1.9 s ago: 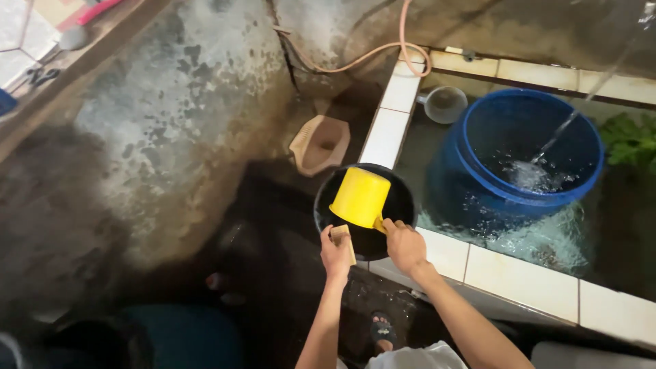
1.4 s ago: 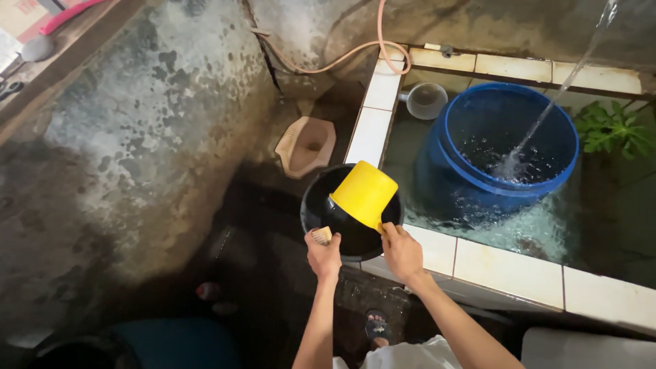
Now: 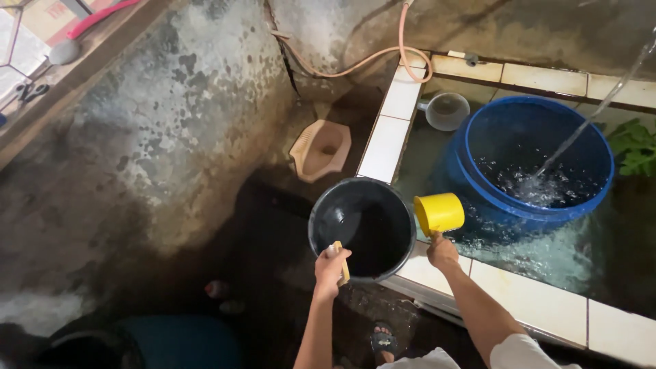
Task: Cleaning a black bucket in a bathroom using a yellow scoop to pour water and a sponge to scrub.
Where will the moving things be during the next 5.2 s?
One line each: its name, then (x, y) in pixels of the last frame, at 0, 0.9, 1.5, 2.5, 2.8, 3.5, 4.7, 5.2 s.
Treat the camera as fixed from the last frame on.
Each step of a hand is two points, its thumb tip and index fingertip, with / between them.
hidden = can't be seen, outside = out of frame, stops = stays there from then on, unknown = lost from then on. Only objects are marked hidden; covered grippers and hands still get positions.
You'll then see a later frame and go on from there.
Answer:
yellow plastic scoop: (439, 213) (432, 181) (411, 192) (386, 180) (383, 178) (364, 164) (348, 180) (361, 183)
small yellow scrub brush: (340, 261) (337, 253) (350, 238) (367, 223) (367, 219) hidden (355, 229) (350, 227)
left hand: (347, 250)/(340, 248) (345, 243)/(332, 241) (362, 222)/(350, 226) (373, 201)/(367, 193) (349, 180)/(369, 192) (346, 180)/(332, 152) (344, 197)/(344, 191) (355, 211)/(357, 209)
right hand: (433, 242)/(433, 231) (440, 217)/(447, 216) (421, 231)/(431, 222) (396, 225)/(405, 214) (390, 221)/(403, 213) (378, 194)/(373, 198) (363, 216)/(371, 208) (378, 229)/(380, 220)

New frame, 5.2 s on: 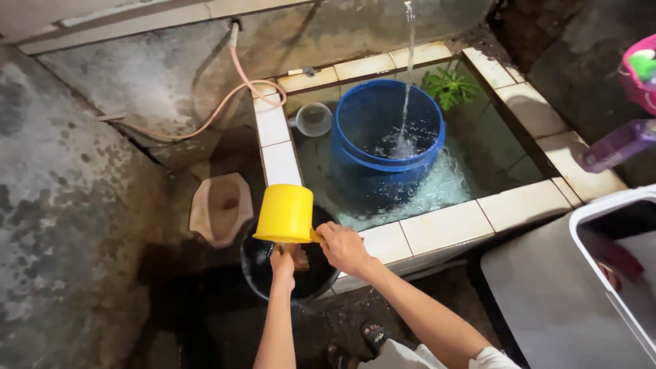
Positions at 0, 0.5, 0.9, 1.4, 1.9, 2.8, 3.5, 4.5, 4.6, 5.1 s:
yellow plastic scoop: (285, 214) (292, 216) (368, 182) (374, 193) (364, 188) (310, 196) (307, 193) (295, 197) stops
small yellow scrub brush: (298, 257) (296, 257) (294, 254) (298, 252) (300, 258) (308, 245) (302, 248) (302, 239) (301, 239) (302, 250)
left hand: (294, 241)/(294, 239) (290, 233)/(292, 231) (293, 235)/(297, 243) (284, 238)/(295, 241) (287, 241)/(294, 245) (294, 225)/(286, 224) (294, 227)/(300, 230) (297, 223)/(301, 226) (298, 222)/(301, 224) (282, 222)/(288, 221)
right hand: (323, 242)/(320, 233) (331, 242)/(331, 234) (376, 215)/(385, 204) (378, 222)/(380, 215) (366, 206)/(369, 215) (343, 238)/(341, 224) (338, 239)/(337, 226) (340, 236)/(335, 224) (338, 237)/(333, 226) (327, 238)/(327, 225)

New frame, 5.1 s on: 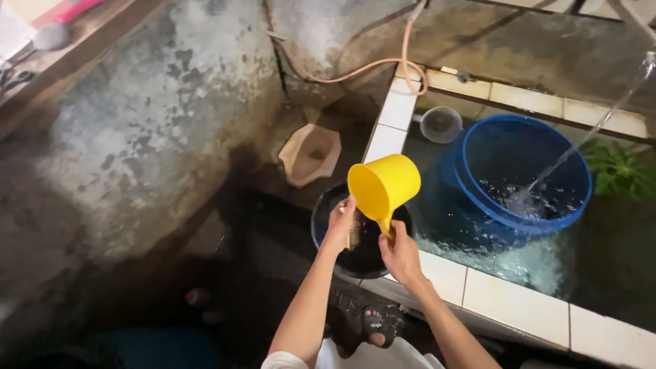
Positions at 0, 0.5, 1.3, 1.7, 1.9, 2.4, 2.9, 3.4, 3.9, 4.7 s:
black bucket: (361, 232) (361, 232) (361, 232) (361, 232) (361, 232) (361, 232) (361, 232) (347, 236) stops
yellow plastic scoop: (383, 186) (351, 195) (326, 190) (366, 191) (402, 192) (450, 230) (394, 202) stops
small yellow scrub brush: (353, 231) (331, 233) (316, 237) (333, 244) (339, 234) (340, 240) (344, 236) (342, 240) (323, 260) hidden
left hand: (352, 197)/(357, 199) (333, 211)/(322, 188) (313, 210)/(296, 193) (338, 219)/(315, 205) (337, 220)/(317, 216) (335, 228)/(328, 225) (338, 233)/(337, 228) (319, 263)/(300, 244) (317, 258)/(308, 235) (309, 238)/(307, 232)
right hand: (382, 236)/(389, 225) (364, 239)/(363, 230) (371, 233)/(394, 209) (384, 209)/(391, 187) (409, 211)/(412, 198) (436, 228)/(423, 228) (355, 237)/(357, 223) (347, 247)/(348, 233) (325, 262)/(325, 250) (370, 243)/(369, 235)

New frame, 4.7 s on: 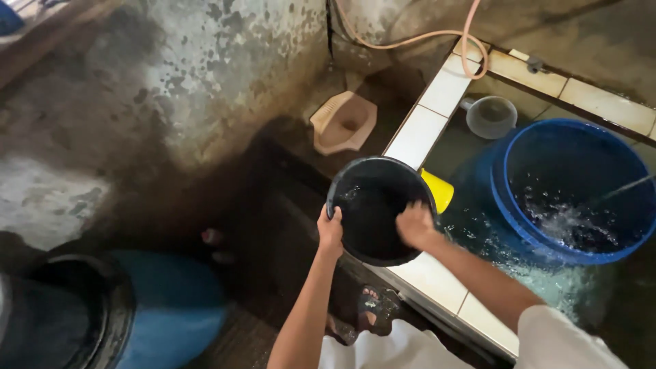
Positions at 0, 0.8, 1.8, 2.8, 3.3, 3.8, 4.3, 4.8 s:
small yellow scrub brush: hidden (350, 202) (339, 194) hidden hidden (354, 199) (366, 221) (380, 249)
left hand: (339, 207)/(338, 200) (342, 198)/(348, 199) (326, 202)/(340, 198) (353, 217)/(349, 197) (345, 217)/(339, 197) (346, 221)/(342, 200) (351, 220)/(345, 200) (347, 205)/(345, 198)
right hand: (400, 225)/(400, 217) (350, 206)/(343, 201) (338, 204)/(345, 174) (358, 233)/(359, 222) (392, 216)/(392, 210) (353, 210)/(354, 198) (359, 235)/(359, 228) (378, 242)/(382, 243)

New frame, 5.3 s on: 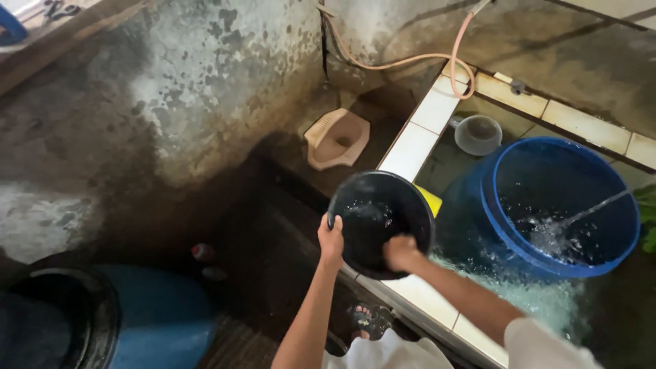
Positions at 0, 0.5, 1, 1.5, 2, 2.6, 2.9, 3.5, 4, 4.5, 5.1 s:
black bucket: (381, 225) (381, 224) (384, 227) (387, 222) (388, 233) (371, 232) (374, 234) (367, 224) (376, 220) (382, 220) (386, 220)
small yellow scrub brush: (395, 249) (367, 188) (384, 238) (370, 229) (353, 219) (405, 228) (416, 228) (409, 196) (404, 178) (403, 172) (400, 167)
left hand: (341, 216)/(340, 210) (341, 220)/(337, 214) (345, 221)/(343, 212) (348, 222)/(342, 211) (344, 226)/(341, 219) (324, 220)/(319, 220) (326, 218)/(323, 217) (320, 216)/(319, 204) (328, 211)/(330, 202) (334, 214)/(337, 205) (339, 216)/(342, 206)
right hand: (392, 255)/(395, 253) (371, 179)/(363, 179) (383, 234)/(382, 229) (402, 215)/(402, 212) (354, 219)/(357, 228) (401, 230)/(414, 225) (412, 226)/(416, 233) (409, 195)/(410, 202) (402, 175)/(405, 183) (399, 169)/(404, 178) (395, 164)/(402, 172)

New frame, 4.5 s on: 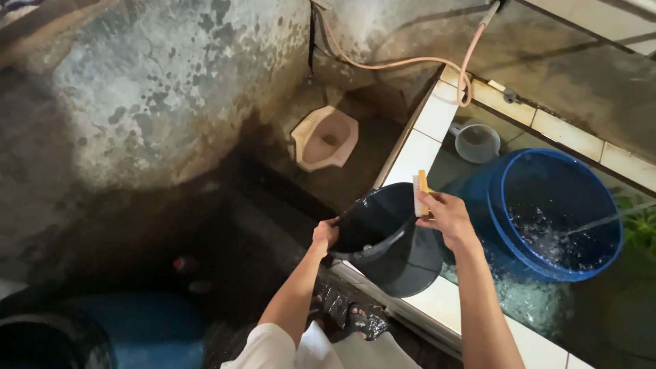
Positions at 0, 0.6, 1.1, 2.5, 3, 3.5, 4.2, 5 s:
black bucket: (390, 239) (394, 238) (397, 228) (413, 202) (419, 192) (421, 199) (404, 222) (385, 251)
small yellow scrub brush: (421, 194) (419, 189) (405, 175) (390, 135) (380, 135) (374, 143) (461, 231) (431, 250)
left hand: (335, 227)/(337, 216) (339, 228)/(342, 217) (341, 222)/(344, 210) (367, 202)/(369, 195) (372, 199)/(375, 196) (379, 203)/(381, 206) (358, 201)/(354, 194) (344, 237)/(336, 231)
right hand: (419, 191)/(420, 200) (417, 187)/(419, 193) (402, 173)/(406, 181) (384, 140)/(399, 151) (373, 144)/(394, 137) (371, 153)/(389, 154) (465, 231)/(464, 229) (430, 250)/(435, 250)

